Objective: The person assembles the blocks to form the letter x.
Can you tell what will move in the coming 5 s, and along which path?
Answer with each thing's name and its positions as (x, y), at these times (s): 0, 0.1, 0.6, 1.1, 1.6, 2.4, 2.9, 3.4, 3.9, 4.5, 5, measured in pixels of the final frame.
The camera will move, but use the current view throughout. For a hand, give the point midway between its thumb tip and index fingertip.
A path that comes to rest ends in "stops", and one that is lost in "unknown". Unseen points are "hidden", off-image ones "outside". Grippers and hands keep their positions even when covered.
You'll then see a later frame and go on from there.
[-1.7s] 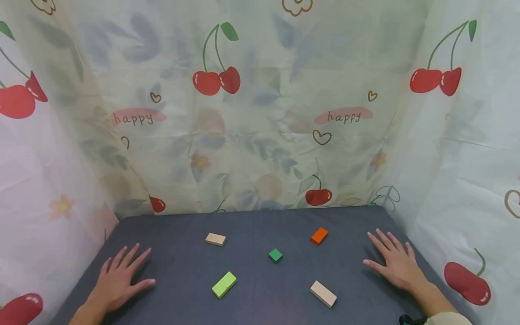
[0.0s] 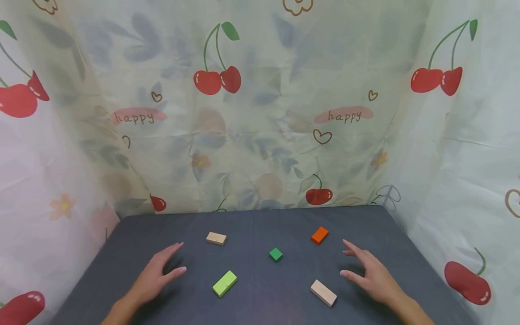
long natural wood block: (323, 292) (323, 292) (323, 292) (323, 292) (323, 292) (323, 292) (323, 292) (322, 291) (318, 284) (316, 281) (313, 278)
left hand: (188, 251) (192, 251) (205, 246) (217, 239) (233, 236) (255, 236) (263, 240) (267, 240) (269, 241) (272, 244) (275, 245)
right hand: (337, 253) (337, 252) (329, 257) (320, 265) (314, 269) (310, 277) (311, 284) (315, 285) (313, 279) (308, 276) (305, 272)

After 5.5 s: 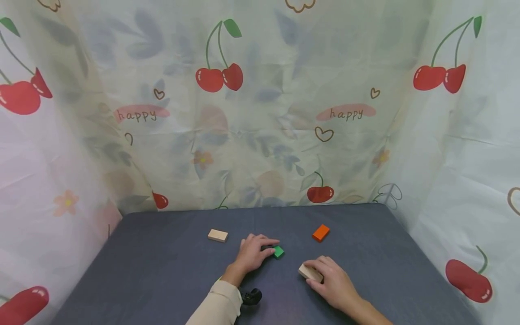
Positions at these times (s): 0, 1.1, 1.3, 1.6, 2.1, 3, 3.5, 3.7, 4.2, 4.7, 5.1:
long natural wood block: (310, 274) (303, 272) (300, 271) (298, 268) (293, 266) (287, 261) stops
right hand: (303, 269) (297, 266) (295, 266) (293, 265) (289, 262) (284, 257) stops

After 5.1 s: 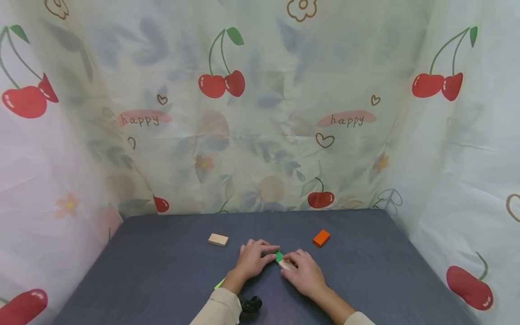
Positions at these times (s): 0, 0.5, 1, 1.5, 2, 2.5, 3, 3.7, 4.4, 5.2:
left hand: (277, 248) (277, 251) (279, 258) (283, 264) stops
right hand: (281, 260) (288, 251) (294, 245) (300, 245) (309, 245) (318, 242) (318, 241) stops

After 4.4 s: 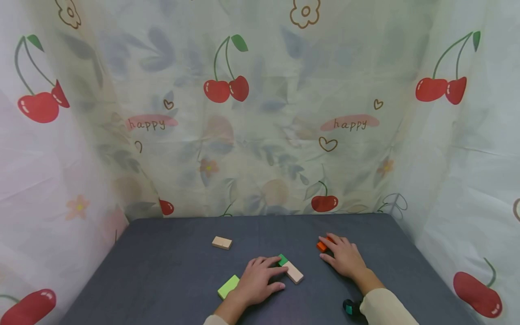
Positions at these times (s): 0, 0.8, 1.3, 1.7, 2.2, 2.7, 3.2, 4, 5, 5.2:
orange block: (323, 245) (324, 247) (324, 248) (324, 251) (322, 253) (323, 253) (321, 250) (317, 249) (310, 252) (308, 253)
right hand: (318, 243) (318, 244) (318, 245) (317, 247) (316, 250) (316, 250) (314, 247) (310, 246) (303, 248) (301, 249)

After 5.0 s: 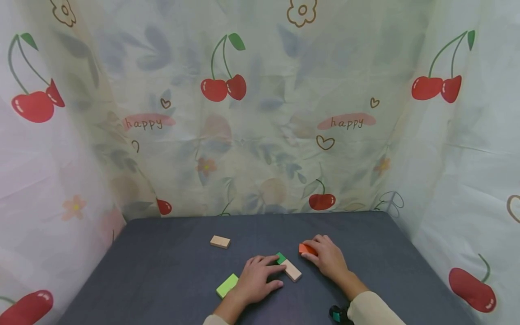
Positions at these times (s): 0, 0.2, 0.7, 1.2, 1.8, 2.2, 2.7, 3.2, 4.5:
orange block: (308, 250) (306, 251) (299, 254) (296, 255) (294, 254) (292, 253) (289, 252) stops
right hand: (301, 247) (299, 248) (292, 251) (290, 252) (288, 251) (287, 249) (286, 247) stops

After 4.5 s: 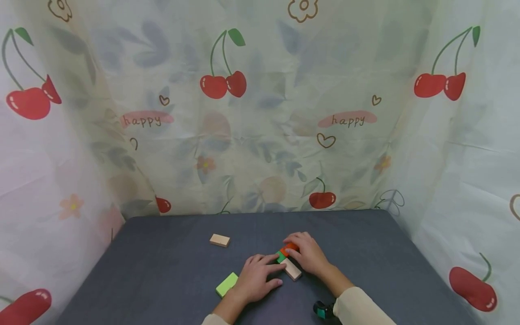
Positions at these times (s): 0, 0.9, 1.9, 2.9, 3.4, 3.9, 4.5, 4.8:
right hand: (284, 243) (283, 254) stops

